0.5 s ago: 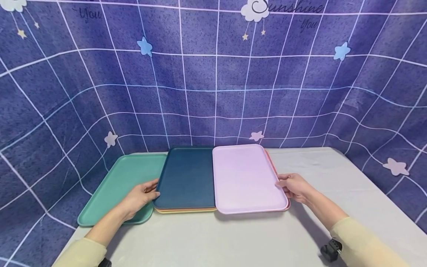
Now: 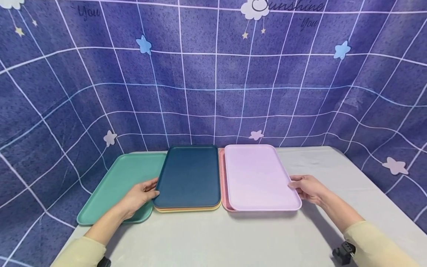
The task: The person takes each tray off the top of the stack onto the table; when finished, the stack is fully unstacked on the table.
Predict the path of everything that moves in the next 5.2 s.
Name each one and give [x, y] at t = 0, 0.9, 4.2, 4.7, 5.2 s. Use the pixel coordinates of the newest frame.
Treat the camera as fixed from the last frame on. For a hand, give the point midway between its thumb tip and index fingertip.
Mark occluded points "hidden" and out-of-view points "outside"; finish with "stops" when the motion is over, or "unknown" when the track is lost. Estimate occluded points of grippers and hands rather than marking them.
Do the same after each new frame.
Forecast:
lavender tray: [259, 177] [282, 178] hidden hidden [310, 179]
right hand: [282, 182] [306, 186] unknown

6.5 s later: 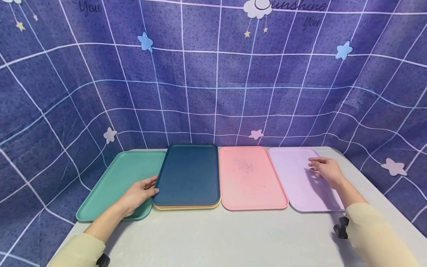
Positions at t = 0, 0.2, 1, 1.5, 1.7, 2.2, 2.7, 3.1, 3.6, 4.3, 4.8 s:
right hand: [306, 160] [295, 160] [257, 161] [241, 166] [232, 168] [221, 171] [216, 173] stops

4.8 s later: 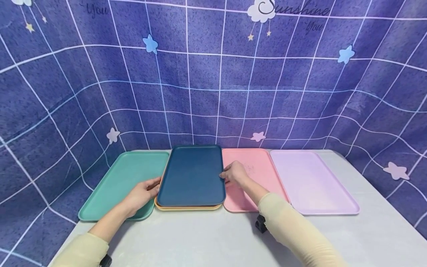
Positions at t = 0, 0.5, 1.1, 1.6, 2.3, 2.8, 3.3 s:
dark blue tray: [194, 175] [203, 179] [213, 183] [223, 186] [242, 189] [255, 196] [266, 204]
right hand: [216, 175] [224, 175] [235, 178] [244, 183] [262, 190] [278, 197] [290, 205]

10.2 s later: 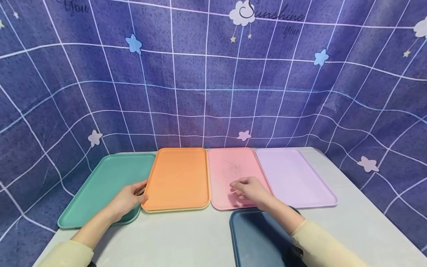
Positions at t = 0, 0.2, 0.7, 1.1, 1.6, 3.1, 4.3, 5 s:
orange tray: [179, 178] [179, 178] [179, 178] [179, 178] [179, 178] [178, 178] hidden [167, 185]
left hand: [144, 188] [145, 189] [144, 188] [144, 185] [145, 184] [149, 169] unknown
right hand: [228, 185] [219, 181] [208, 175] [204, 176] stops

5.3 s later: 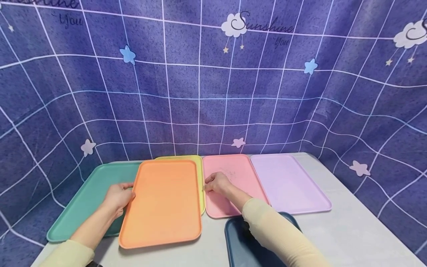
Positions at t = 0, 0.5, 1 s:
orange tray: [164, 201] [168, 213] [174, 228]
left hand: [128, 190] [131, 199] [134, 216]

